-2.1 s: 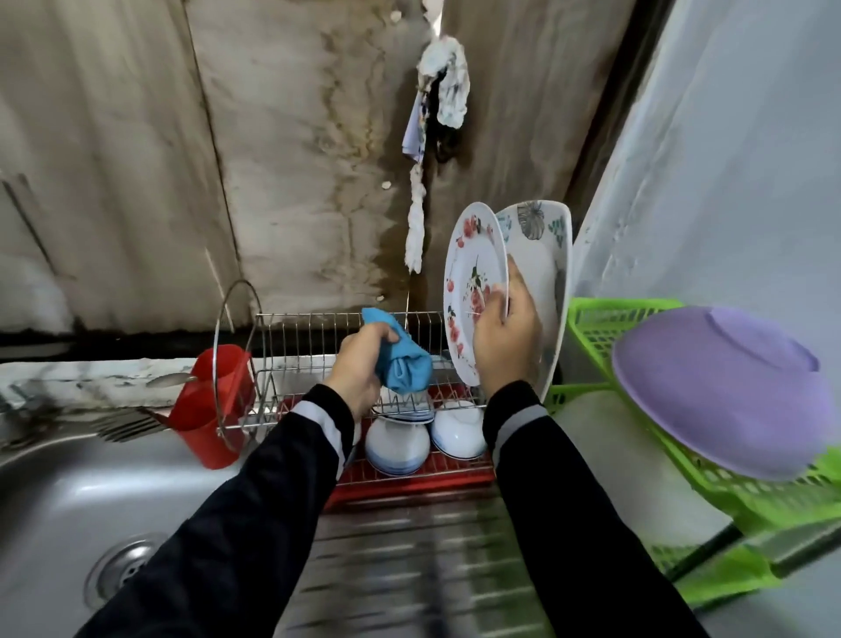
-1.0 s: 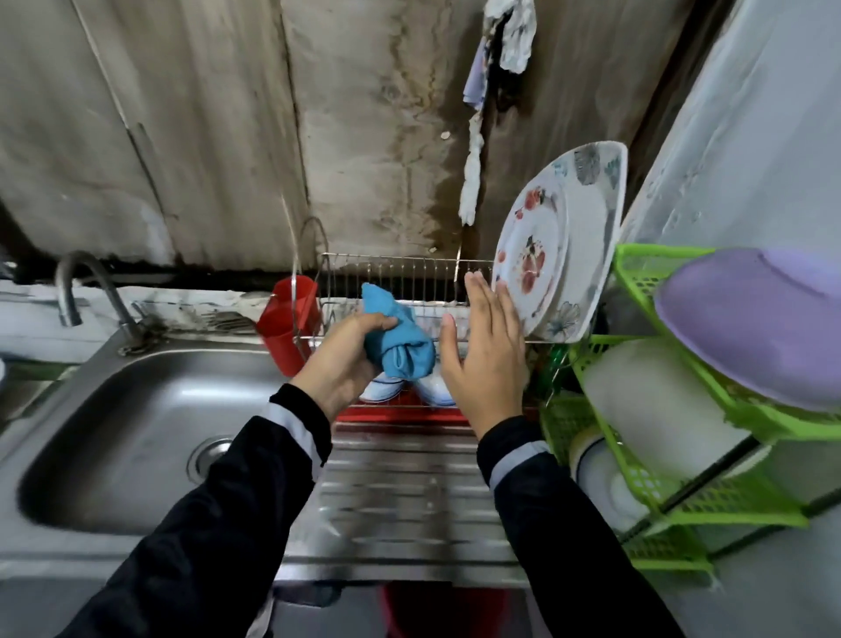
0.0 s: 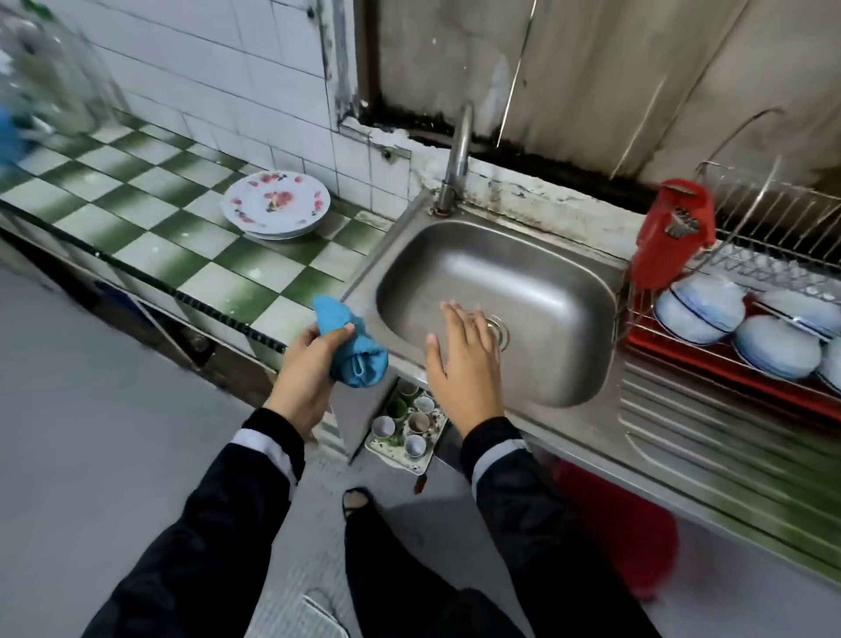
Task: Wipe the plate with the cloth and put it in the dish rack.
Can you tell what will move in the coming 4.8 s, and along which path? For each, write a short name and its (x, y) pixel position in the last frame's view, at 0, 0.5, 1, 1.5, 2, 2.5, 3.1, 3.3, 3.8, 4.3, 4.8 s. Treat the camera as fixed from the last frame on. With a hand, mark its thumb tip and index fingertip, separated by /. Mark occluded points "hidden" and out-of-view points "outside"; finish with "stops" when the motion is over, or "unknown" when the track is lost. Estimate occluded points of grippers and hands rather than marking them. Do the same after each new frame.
blue cloth: (353, 346) (245, 268) (208, 224) (166, 197) (174, 178) (173, 171) (157, 165) (157, 171) (183, 159) (231, 135) (223, 116)
white plate with red roses: (276, 201) (276, 201) (276, 201) (276, 201) (273, 204) (271, 206) (262, 202) (259, 198) (239, 165) (215, 138) (191, 129)
left hand: (351, 329)/(353, 322) (245, 252)/(242, 248) (207, 210)/(210, 212) (171, 175)/(182, 185) (188, 155)/(199, 169) (181, 154)/(189, 164) (165, 140)/(177, 159) (165, 153)/(175, 165) (187, 144)/(194, 149) (235, 130)/(250, 112) (226, 103)/(237, 83)
right hand: (433, 336)/(447, 302) (308, 265)/(324, 245) (261, 231)/(280, 215) (238, 225)/(263, 229) (275, 217)/(298, 236) (278, 229)/(297, 237) (274, 218)/(286, 218) (274, 208)/(285, 209) (257, 152)/(266, 155) (231, 122)/(242, 126) (205, 98)/(218, 108)

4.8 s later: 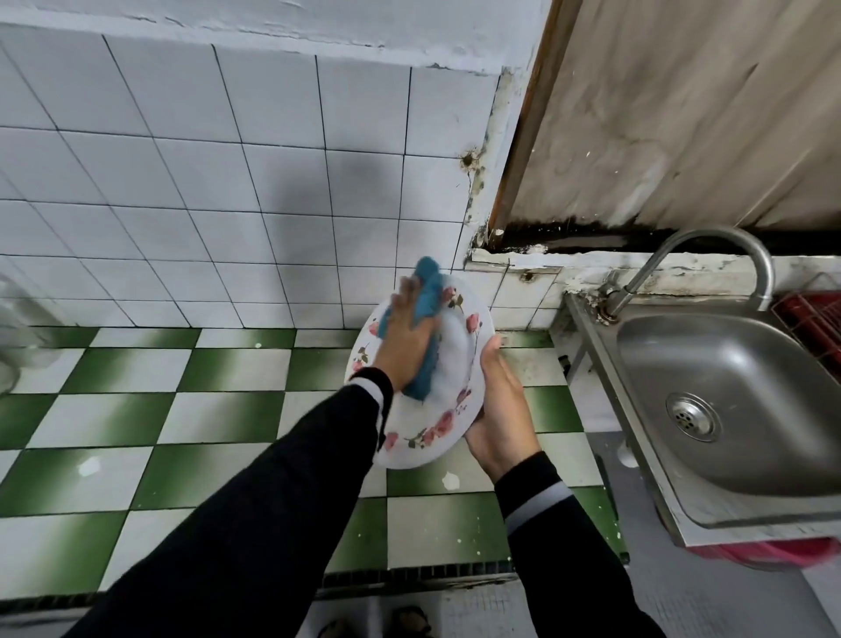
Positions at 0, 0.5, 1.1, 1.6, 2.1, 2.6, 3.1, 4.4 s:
blue cloth: (420, 326) (413, 332) (437, 371) (320, 361) (398, 342) (413, 356) (361, 350) outside
white plate with red roses: (419, 371) (410, 371) (413, 328) (402, 344) (389, 342) (397, 336) (406, 321) outside
left hand: (431, 311)/(417, 275) (426, 325)/(411, 284) (424, 387)/(429, 343) (322, 331)/(316, 327) (419, 318)/(386, 283) (435, 381)/(419, 325) (367, 355)/(359, 324) outside
right hand: (492, 339)/(460, 332) (481, 329)/(450, 325) (480, 300)/(466, 300) (481, 344)/(467, 338) (423, 317)/(398, 321) (435, 306)/(409, 315) (466, 290)/(449, 293) outside

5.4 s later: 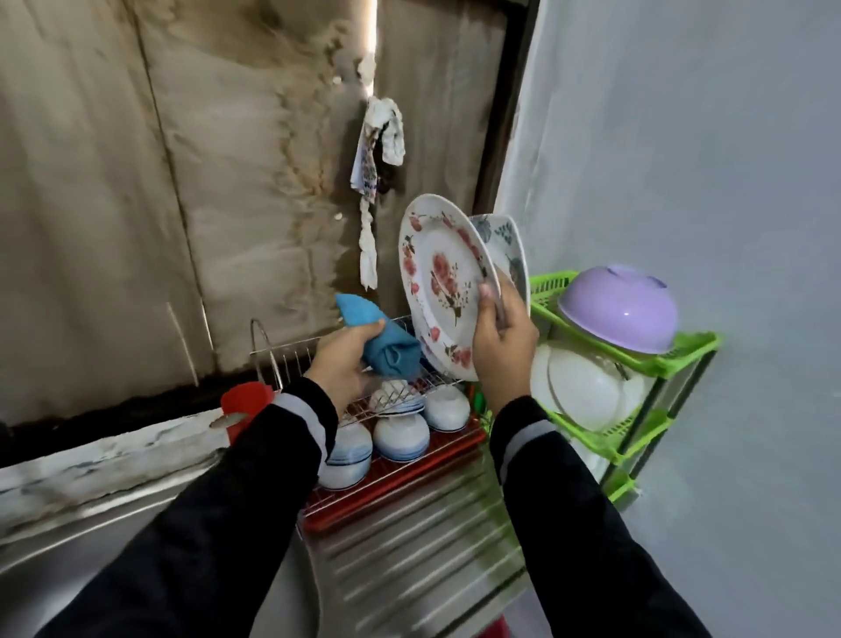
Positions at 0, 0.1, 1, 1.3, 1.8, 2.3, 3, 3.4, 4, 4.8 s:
blue cloth: (385, 342) (379, 336) (397, 369) (319, 404) outside hidden hidden outside outside hidden
white plate with red roses: (449, 287) (446, 285) (464, 305) (460, 311) hidden hidden hidden hidden hidden hidden
left hand: (389, 325)/(382, 326) (384, 321)/(377, 325) (393, 352)/(392, 358) (315, 381)/(317, 379) outside unknown
right hand: (485, 290)/(479, 269) (478, 279)/(470, 268) (463, 296)/(470, 276) (370, 357)/(367, 331) outside outside outside outside outside outside

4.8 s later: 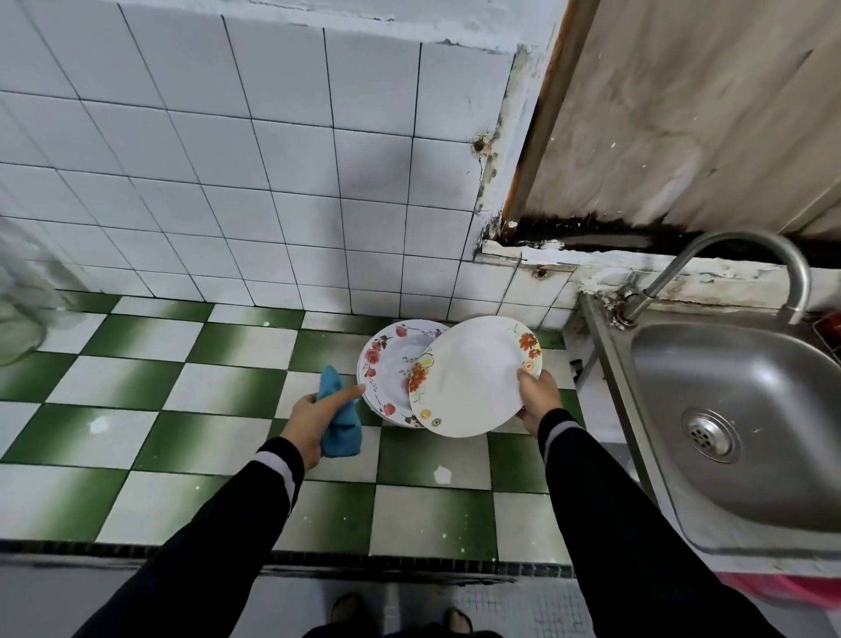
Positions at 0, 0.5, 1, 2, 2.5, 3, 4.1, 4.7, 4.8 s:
blue cloth: (339, 418) (358, 421) (372, 403) (480, 364) (458, 302) (472, 318) (461, 389) (357, 323) (350, 327)
white plate with orange flowers: (474, 376) (476, 338) (474, 308) (459, 313) (425, 317) (422, 311) (456, 309) (433, 309) (428, 309)
left hand: (366, 386)/(345, 398) (360, 400)/(364, 404) (370, 383)/(373, 386) (493, 366)/(483, 344) (490, 294)/(469, 284) (492, 319)/(473, 299) (474, 409)/(474, 348) (367, 295)/(357, 279) (355, 296)/(349, 288)
right hand: (517, 374)/(515, 366) (520, 309)/(503, 317) (517, 281)/(502, 275) (517, 286)/(486, 287) (493, 276)/(455, 278) (510, 260)/(461, 264) (545, 269)/(492, 281) (508, 319)/(491, 330) (513, 326)/(496, 325)

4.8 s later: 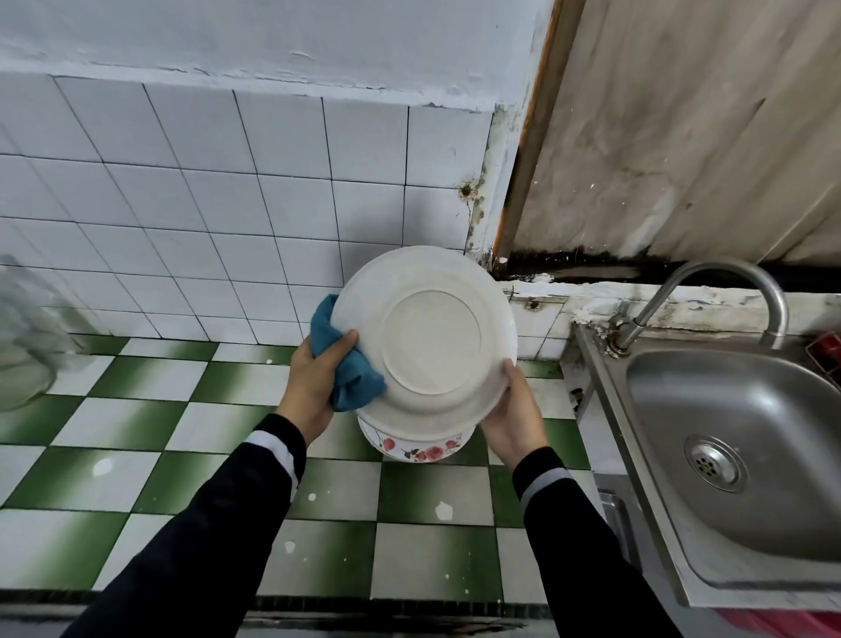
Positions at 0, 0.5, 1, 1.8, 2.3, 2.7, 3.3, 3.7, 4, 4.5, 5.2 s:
blue cloth: (347, 362) (428, 353) (421, 344) (407, 391) (413, 354) (356, 346) (590, 387) outside outside outside outside
white plate with orange flowers: (424, 342) (418, 336) (414, 369) (439, 340) (432, 324) (438, 357) (811, 388) outside outside outside outside
left hand: (351, 332)/(346, 325) (444, 349)/(418, 299) (429, 326)/(423, 286) (415, 376)/(391, 340) (407, 365)/(408, 332) (367, 320)/(361, 307) (623, 347)/(603, 358) outside outside outside outside
right hand: (504, 357)/(489, 356) (452, 330)/(428, 326) (465, 328)/(436, 331) (504, 311)/(474, 312) (461, 305)/(457, 315) (478, 382)/(477, 379) outside outside outside outside outside

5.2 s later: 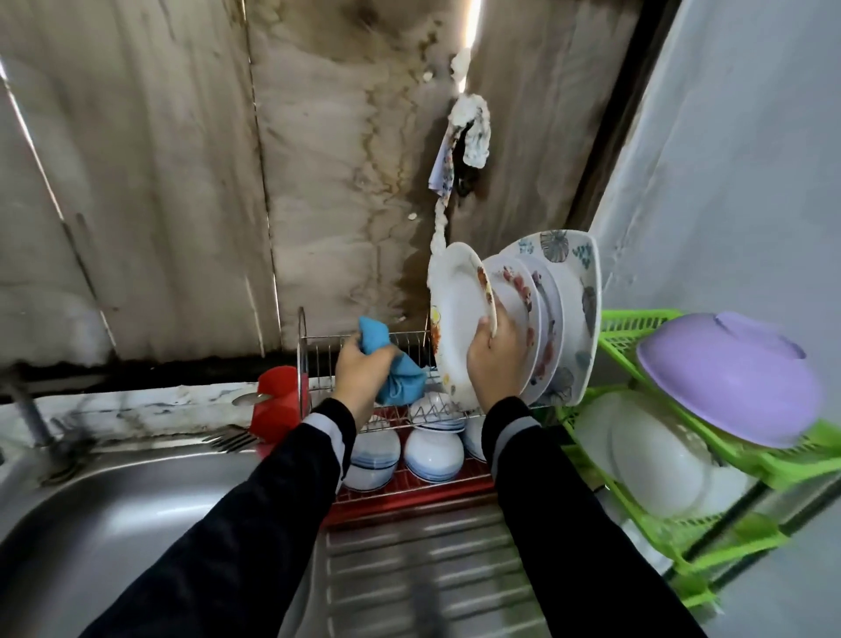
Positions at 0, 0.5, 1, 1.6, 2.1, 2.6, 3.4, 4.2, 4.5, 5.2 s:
blue cloth: (393, 367) (393, 382) (90, 459) outside outside outside outside outside outside outside
white plate with orange flowers: (463, 325) (491, 336) (445, 361) hidden hidden hidden hidden hidden hidden hidden
left hand: (396, 349)/(382, 334) (391, 357)/(377, 342) (72, 441)/(97, 380) outside outside outside outside outside outside outside
right hand: (483, 318)/(483, 300) (484, 313)/(508, 285) (206, 378)/(231, 332) outside outside outside outside outside outside outside

